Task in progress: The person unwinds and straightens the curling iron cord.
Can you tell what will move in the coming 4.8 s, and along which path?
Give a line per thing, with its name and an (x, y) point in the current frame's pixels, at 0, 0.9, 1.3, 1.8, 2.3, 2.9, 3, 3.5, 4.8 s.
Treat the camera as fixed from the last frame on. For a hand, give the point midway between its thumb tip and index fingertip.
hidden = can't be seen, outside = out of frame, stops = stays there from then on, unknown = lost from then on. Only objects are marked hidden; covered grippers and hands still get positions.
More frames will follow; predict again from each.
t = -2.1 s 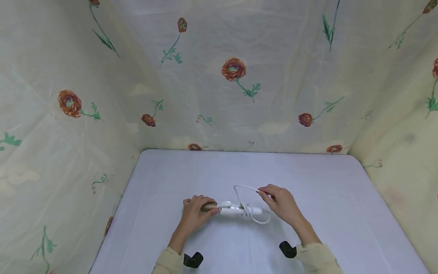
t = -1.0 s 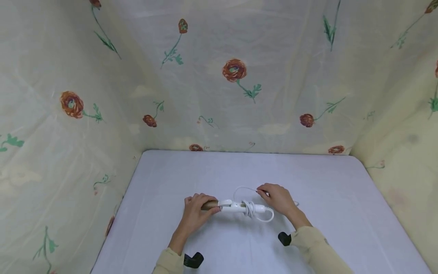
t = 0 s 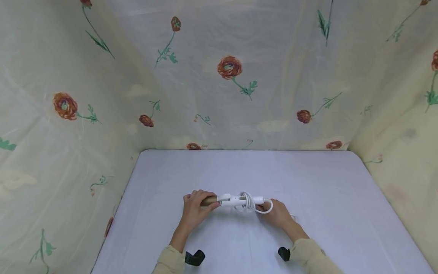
right hand: (261, 203) (257, 212) (256, 217) (254, 225) (250, 215) (247, 207) (247, 209) (250, 214) (258, 199)

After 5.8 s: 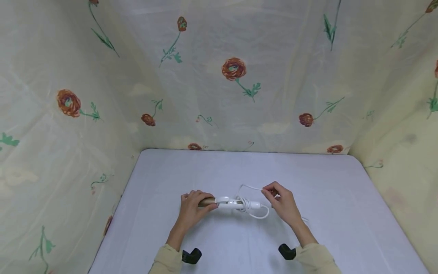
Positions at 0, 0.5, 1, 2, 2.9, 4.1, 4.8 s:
right hand: (268, 187) (266, 190) (265, 199) (255, 215) (251, 230) (257, 215) (265, 193)

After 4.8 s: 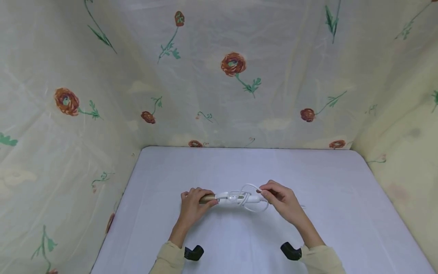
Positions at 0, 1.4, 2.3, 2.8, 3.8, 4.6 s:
white curling iron with gold barrel and cord: (227, 198) (228, 203) (229, 200) (228, 192) (228, 188) (225, 188)
left hand: (224, 194) (226, 197) (227, 194) (226, 188) (226, 185) (224, 185)
right hand: (266, 190) (273, 176) (266, 203) (268, 203) (247, 202) (247, 205)

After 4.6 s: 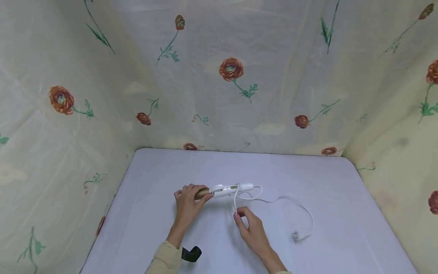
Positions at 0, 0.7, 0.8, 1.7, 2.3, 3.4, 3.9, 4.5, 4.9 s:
white curling iron with gold barrel and cord: (220, 191) (221, 193) (221, 194) (220, 195) (219, 196) (221, 200) (221, 201) (221, 202) (221, 205)
left hand: (219, 188) (220, 189) (220, 189) (219, 190) (218, 191) (219, 195) (219, 196) stops
right hand: (241, 208) (245, 209) (245, 209) (249, 205) (252, 201) (254, 192) stops

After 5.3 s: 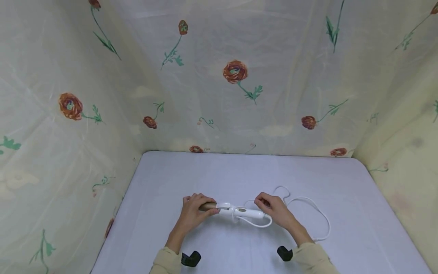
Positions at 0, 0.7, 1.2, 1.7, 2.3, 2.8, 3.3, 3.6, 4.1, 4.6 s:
right hand: (260, 198) (256, 209) (254, 214) (253, 221) (253, 223) (253, 220) (257, 210) (259, 205) (261, 198) (262, 194)

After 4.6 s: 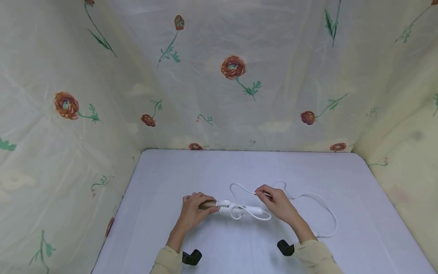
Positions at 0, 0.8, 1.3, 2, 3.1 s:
white curling iron with gold barrel and cord: (228, 206) (228, 204) (228, 201) (226, 195) (227, 187)
left hand: (226, 201) (226, 199) (226, 196) (225, 191) (228, 183)
right hand: (262, 190) (264, 200) (260, 209) (251, 229) (246, 244)

